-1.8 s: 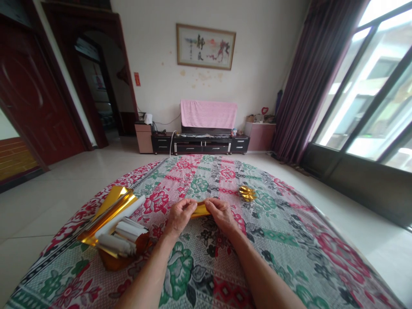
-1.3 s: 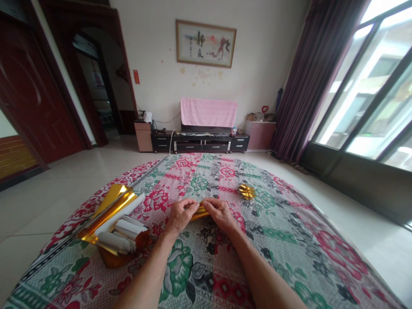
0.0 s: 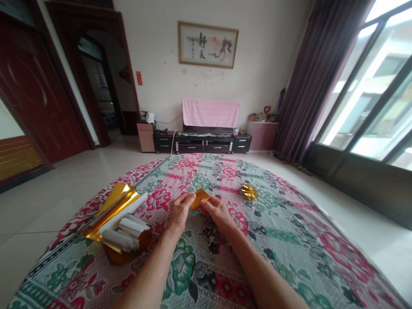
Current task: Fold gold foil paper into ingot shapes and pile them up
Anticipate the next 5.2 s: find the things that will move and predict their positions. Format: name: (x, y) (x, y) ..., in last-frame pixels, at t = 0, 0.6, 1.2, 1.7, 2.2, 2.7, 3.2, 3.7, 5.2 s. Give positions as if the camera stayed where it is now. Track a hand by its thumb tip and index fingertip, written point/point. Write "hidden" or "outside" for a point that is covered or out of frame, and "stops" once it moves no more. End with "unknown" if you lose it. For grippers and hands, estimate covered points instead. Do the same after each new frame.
small folded gold foil paper: (200, 199) (200, 201) (200, 200) (200, 201) (200, 203) (203, 210) (205, 205) (205, 202) (207, 206)
left hand: (195, 195)/(196, 196) (194, 196)/(195, 194) (194, 195)/(194, 194) (195, 196)/(195, 195) (197, 198)/(198, 197) (202, 203)/(203, 204) (195, 195)/(197, 199) (208, 208)/(207, 199) (201, 211)/(207, 205)
right hand: (203, 200)/(199, 199) (198, 205)/(196, 211) (196, 209)/(196, 210) (202, 203)/(198, 211) (205, 202)/(201, 202) (208, 200)/(205, 203) (215, 197)/(211, 199) stops

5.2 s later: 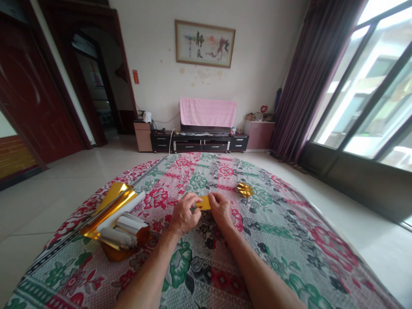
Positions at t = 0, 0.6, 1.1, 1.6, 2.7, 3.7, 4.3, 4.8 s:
left hand: (197, 209)/(203, 202) (202, 207)/(210, 205) (200, 203)/(205, 200) (199, 200)/(201, 198) (200, 200)/(198, 192) (197, 198)/(196, 193) stops

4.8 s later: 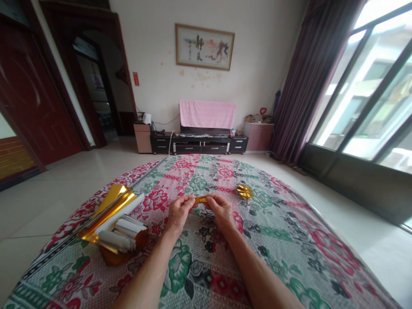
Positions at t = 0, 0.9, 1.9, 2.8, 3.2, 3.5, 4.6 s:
left hand: (195, 198)/(194, 197) (196, 199)/(196, 199) (193, 207)/(198, 205) (198, 205)/(200, 206) (198, 204)/(200, 205) (198, 205)/(200, 206) (200, 207)/(198, 197)
right hand: (208, 198)/(207, 197) (209, 198)/(207, 197) (206, 201)/(204, 201) (205, 201)/(204, 200) (200, 206)/(200, 208) stops

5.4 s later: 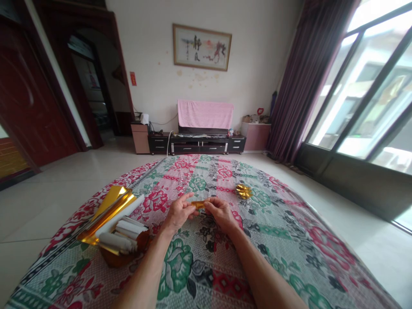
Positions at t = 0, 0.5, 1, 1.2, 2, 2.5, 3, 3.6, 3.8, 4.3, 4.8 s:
left hand: (197, 206)/(194, 193) (202, 207)/(198, 192) (198, 206)/(197, 192) (196, 207)/(196, 192) (197, 202)/(198, 205) (197, 203)/(198, 203) (197, 202)/(197, 199) (198, 207)/(199, 195) (198, 208)/(201, 204) (194, 204)/(197, 201) (192, 205)/(196, 202)
right hand: (206, 203)/(204, 204) (203, 205)/(202, 207) (205, 203)/(204, 204) (204, 203)/(204, 204) (203, 207)/(203, 204) (212, 197)/(204, 201) (206, 204)/(201, 205) (208, 199)/(205, 198) (208, 199)/(206, 196) (213, 197)/(212, 195) (208, 204)/(208, 203)

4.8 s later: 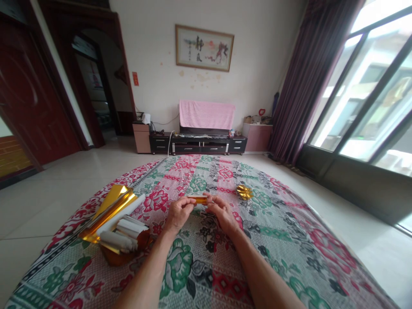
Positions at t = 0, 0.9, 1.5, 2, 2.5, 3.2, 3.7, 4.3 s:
small folded gold foil paper: (200, 200) (202, 206) (200, 207) (199, 208) (201, 211) (201, 206) (200, 200) (201, 209)
right hand: (209, 205)/(208, 203) (206, 203)/(205, 199) (203, 203)/(202, 203) (203, 205)/(200, 205) (205, 205)/(200, 203) (204, 207)/(203, 199) (203, 205)/(200, 199) (205, 203)/(203, 204)

